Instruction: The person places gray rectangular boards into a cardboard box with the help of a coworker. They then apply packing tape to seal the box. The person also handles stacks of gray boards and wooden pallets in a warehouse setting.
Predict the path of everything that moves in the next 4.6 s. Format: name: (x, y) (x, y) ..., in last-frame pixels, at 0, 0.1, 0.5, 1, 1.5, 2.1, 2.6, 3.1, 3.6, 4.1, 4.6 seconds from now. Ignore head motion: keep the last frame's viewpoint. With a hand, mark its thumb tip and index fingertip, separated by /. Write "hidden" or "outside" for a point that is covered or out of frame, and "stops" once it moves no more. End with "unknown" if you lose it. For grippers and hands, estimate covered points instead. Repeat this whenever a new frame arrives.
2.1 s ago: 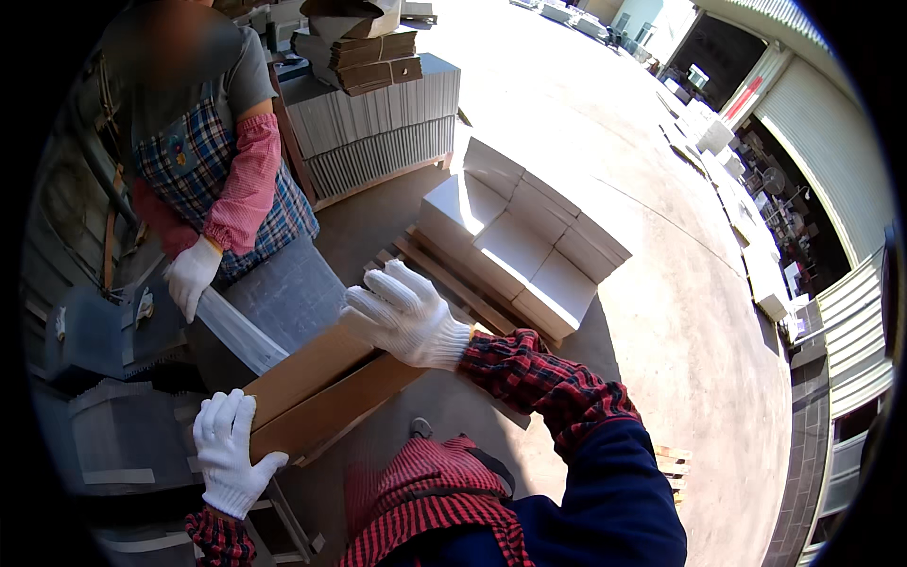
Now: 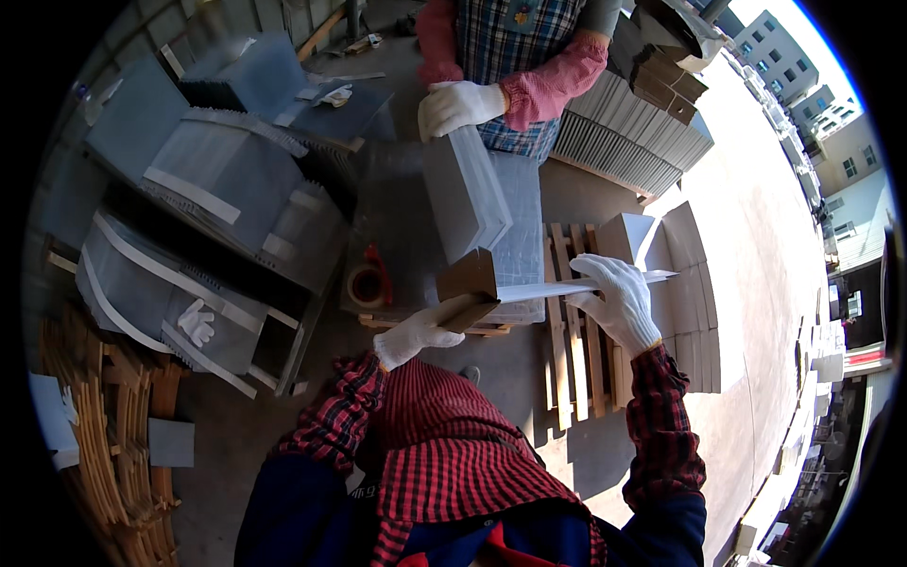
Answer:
white cardboard box: (527, 293) (537, 295) (542, 301) (655, 384) (676, 277) (652, 250) (609, 229) (548, 151) (517, 129) (486, 128) (468, 169)
left hand: (458, 340)/(478, 301) (462, 354)/(492, 314) (500, 320)/(512, 308) (584, 469)/(599, 458) (600, 361)/(618, 346) (478, 97)/(506, 109) (487, 89)/(494, 104) (439, 79)/(444, 92) (440, 68)/(441, 65) outside/(444, 16) (443, 73)/(433, 88)
right hand: (570, 296)/(580, 264) (572, 299)/(584, 259) (549, 322)/(566, 258) (639, 490)/(634, 464) (632, 393)/(624, 367) (563, 356)/(576, 341) (519, 327)/(529, 324) (471, 233)/(492, 244) (477, 220)/(499, 224) (472, 243)/(488, 242) (471, 275)/(491, 274)

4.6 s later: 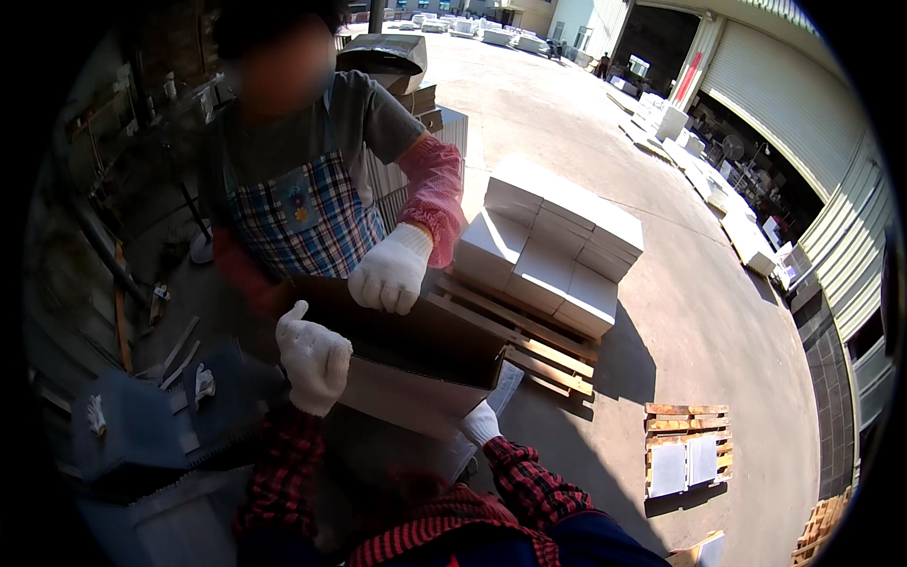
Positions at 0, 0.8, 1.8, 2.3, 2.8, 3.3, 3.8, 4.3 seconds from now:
white cardboard box: (397, 361) (401, 380) (409, 376) (415, 378) (389, 376) (404, 372) stops
red packing tape dispenser: (414, 483) (414, 483) (414, 483) (414, 483) (414, 483) (431, 488) (538, 465) (551, 416)
left hand: (344, 340)/(344, 355) (371, 350)/(366, 358) (406, 382)/(400, 348) (434, 394)/(453, 363) (445, 375)/(457, 349) (438, 394)/(452, 348) (434, 396)/(432, 358) (453, 392)/(448, 373)
right hand: (459, 407)/(467, 391) (462, 375)/(462, 361) (466, 385)/(464, 351) (470, 393)/(465, 376) (437, 472)/(437, 450) (438, 480)/(434, 471) (546, 472)/(542, 438) (563, 416)/(550, 368)

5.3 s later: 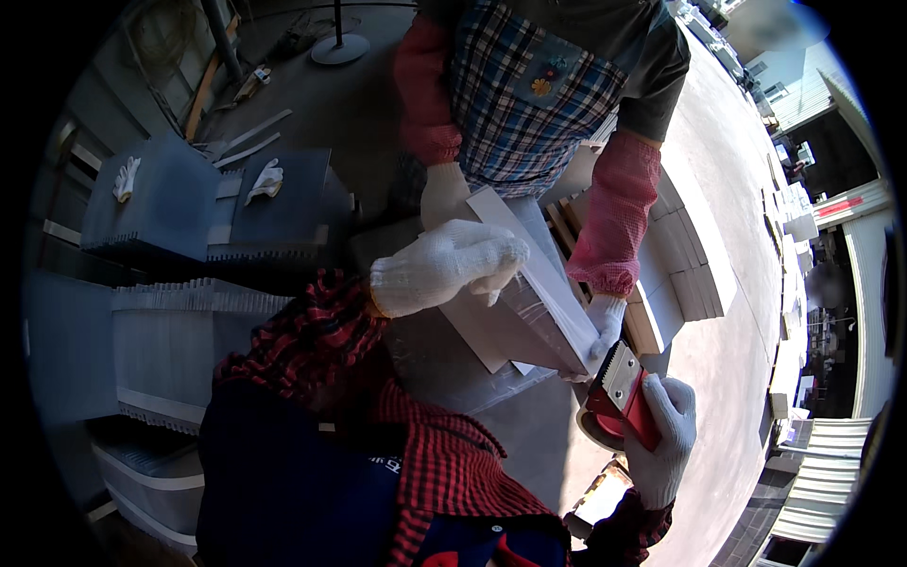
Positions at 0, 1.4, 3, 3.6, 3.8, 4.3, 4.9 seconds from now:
white cardboard box: (517, 298) (497, 275) (539, 316) (527, 301) (520, 294) (508, 288) (521, 260)
red packing tape dispenser: (616, 403) (533, 276) (581, 383) (514, 381) (492, 380) (442, 375) (442, 375)
left hand: (517, 252)/(501, 287) (432, 273)/(454, 239) (580, 350)/(598, 334) (565, 344)/(586, 353) (557, 347)/(587, 357) (523, 386)/(528, 373) (487, 345)/(498, 321)
right hand: (614, 420)/(640, 376) (557, 320)/(560, 265) (571, 409)/(571, 389) (425, 374)/(426, 353) (417, 364)/(423, 345) (555, 327)/(586, 276) (594, 271)/(586, 246)

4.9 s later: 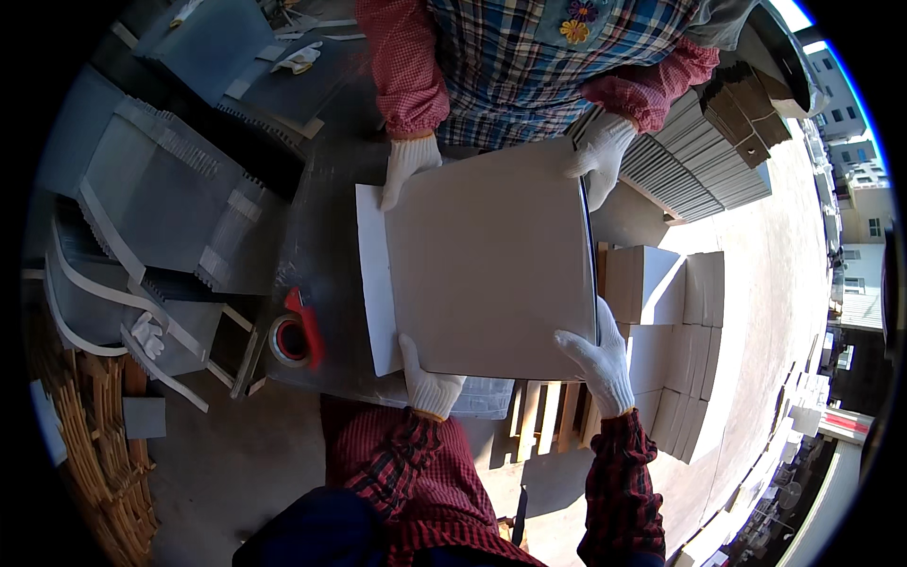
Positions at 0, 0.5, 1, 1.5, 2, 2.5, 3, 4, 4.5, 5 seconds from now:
white cardboard box: (485, 266) (411, 275) (415, 260) (436, 265) (478, 295) (474, 310) (456, 312) (448, 323) (443, 315) (439, 319)
bundle of gray boards: hidden hidden (411, 254) (435, 249) hidden hidden hidden hidden hidden hidden
left hand: (396, 339)/(428, 322) (362, 403)/(354, 374) (448, 436)/(420, 399) (450, 406)/(422, 377) (469, 418)/(482, 378) (475, 245)/(492, 218) (457, 252)/(470, 234) (474, 337)/(526, 353) (446, 392)/(487, 406) (448, 407)/(497, 416)
right hand: (557, 334)/(575, 298) (497, 348)/(481, 344) (438, 382)/(435, 373) (466, 395)/(455, 382) (495, 391)/(480, 365) (463, 435)/(507, 356) (476, 412)/(506, 380) (428, 411)/(461, 397) (410, 447)/(457, 460) (426, 427)/(500, 437)

